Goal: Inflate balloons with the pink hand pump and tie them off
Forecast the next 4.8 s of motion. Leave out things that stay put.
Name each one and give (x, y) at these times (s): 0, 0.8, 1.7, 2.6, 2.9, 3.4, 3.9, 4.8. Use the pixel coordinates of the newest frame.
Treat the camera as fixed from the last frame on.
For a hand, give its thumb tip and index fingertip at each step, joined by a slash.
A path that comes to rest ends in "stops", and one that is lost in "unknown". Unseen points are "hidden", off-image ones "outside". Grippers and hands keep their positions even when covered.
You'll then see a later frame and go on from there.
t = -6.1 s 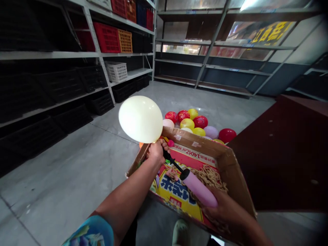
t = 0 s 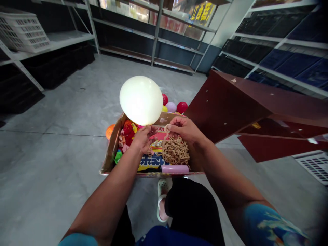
cream white balloon: (141, 100) (164, 109) (158, 109) (133, 96) (153, 105) (156, 101) (167, 110) (160, 113)
tan rubber band: (167, 131) (161, 126) hidden (150, 130) (152, 132) (154, 128) (152, 129) hidden
left hand: (151, 126)/(153, 127) (158, 133)/(158, 139) (155, 130)/(152, 131) (140, 123)/(142, 125) (149, 126)/(151, 128) (152, 128)/(152, 131) (157, 134)/(155, 136) (155, 133)/(153, 133)
right hand: (167, 127)/(171, 128) (166, 112)/(169, 114) (151, 135)/(150, 134) (154, 133)/(153, 136) (155, 128)/(153, 132) (158, 125)/(157, 129) (146, 120)/(145, 120) (155, 137)/(154, 137)

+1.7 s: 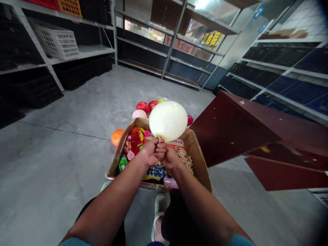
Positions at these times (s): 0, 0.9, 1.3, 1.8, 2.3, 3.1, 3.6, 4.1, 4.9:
cream white balloon: (168, 121) (148, 107) (165, 117) (168, 113) (178, 123) (170, 125) (178, 119) (166, 135) (161, 127)
left hand: (163, 140)/(161, 141) (150, 132)/(151, 134) (158, 136)/(160, 138) (161, 138)/(160, 141) (164, 144)/(162, 146) (164, 143)/(162, 143) (162, 143)/(160, 143) (158, 139)/(158, 146) (160, 141)/(161, 144)
right hand: (159, 145)/(158, 144) (163, 143)/(161, 146) (164, 138)/(163, 142) (168, 136)/(166, 140) (158, 130)/(156, 129) (162, 147)/(161, 147) (158, 143)/(159, 143) (162, 147)/(161, 149) (161, 142)/(164, 143)

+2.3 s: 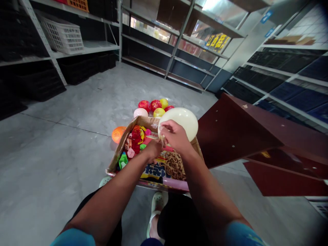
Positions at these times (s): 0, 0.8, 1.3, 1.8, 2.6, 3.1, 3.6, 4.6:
cream white balloon: (180, 123) (173, 125) (181, 119) (168, 134) (163, 126) (165, 119) (173, 120) (171, 122)
left hand: (166, 143)/(163, 145) (165, 143)/(163, 142) (164, 142)/(161, 142) (159, 138)/(159, 145) (161, 140)/(162, 143) (163, 144)/(163, 145) (163, 139)/(164, 143) (165, 141)/(165, 147)
right hand: (160, 129)/(159, 128) (163, 146)/(162, 146) (160, 142)/(161, 142) (163, 145)/(162, 148) (163, 141)/(166, 142) (163, 142)/(167, 146) (167, 142)/(166, 143) (166, 143)/(169, 146)

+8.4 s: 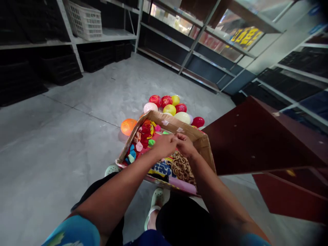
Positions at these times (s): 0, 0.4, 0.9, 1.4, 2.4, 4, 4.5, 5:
pink hand pump: (180, 184) (180, 184) (180, 184) (188, 169) (181, 164) (178, 161) (173, 156) (179, 159)
green balloon: (163, 149) (176, 148) (154, 126) (147, 121) (153, 123) hidden hidden hidden
left hand: (175, 138)/(177, 140) (173, 151)/(184, 137) (163, 127)/(164, 126) (159, 124)/(155, 117) (169, 130)/(162, 122) unknown
right hand: (175, 140)/(178, 141) (178, 142)/(176, 142) (174, 180)/(173, 175) (185, 173)/(181, 162) (177, 165)/(177, 158) (182, 176)/(183, 166) (173, 171)/(178, 160) (182, 176)/(182, 163)

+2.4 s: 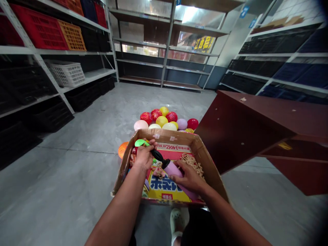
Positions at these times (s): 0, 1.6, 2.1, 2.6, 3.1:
pink hand pump: (176, 175) (172, 172) (163, 169) (169, 170) (163, 170)
green balloon: (141, 143) hidden hidden hidden (112, 135)
right hand: (173, 177)/(172, 170) (184, 187)/(182, 176) (172, 185)/(174, 171) (181, 188)/(179, 174) (172, 185)/(172, 171)

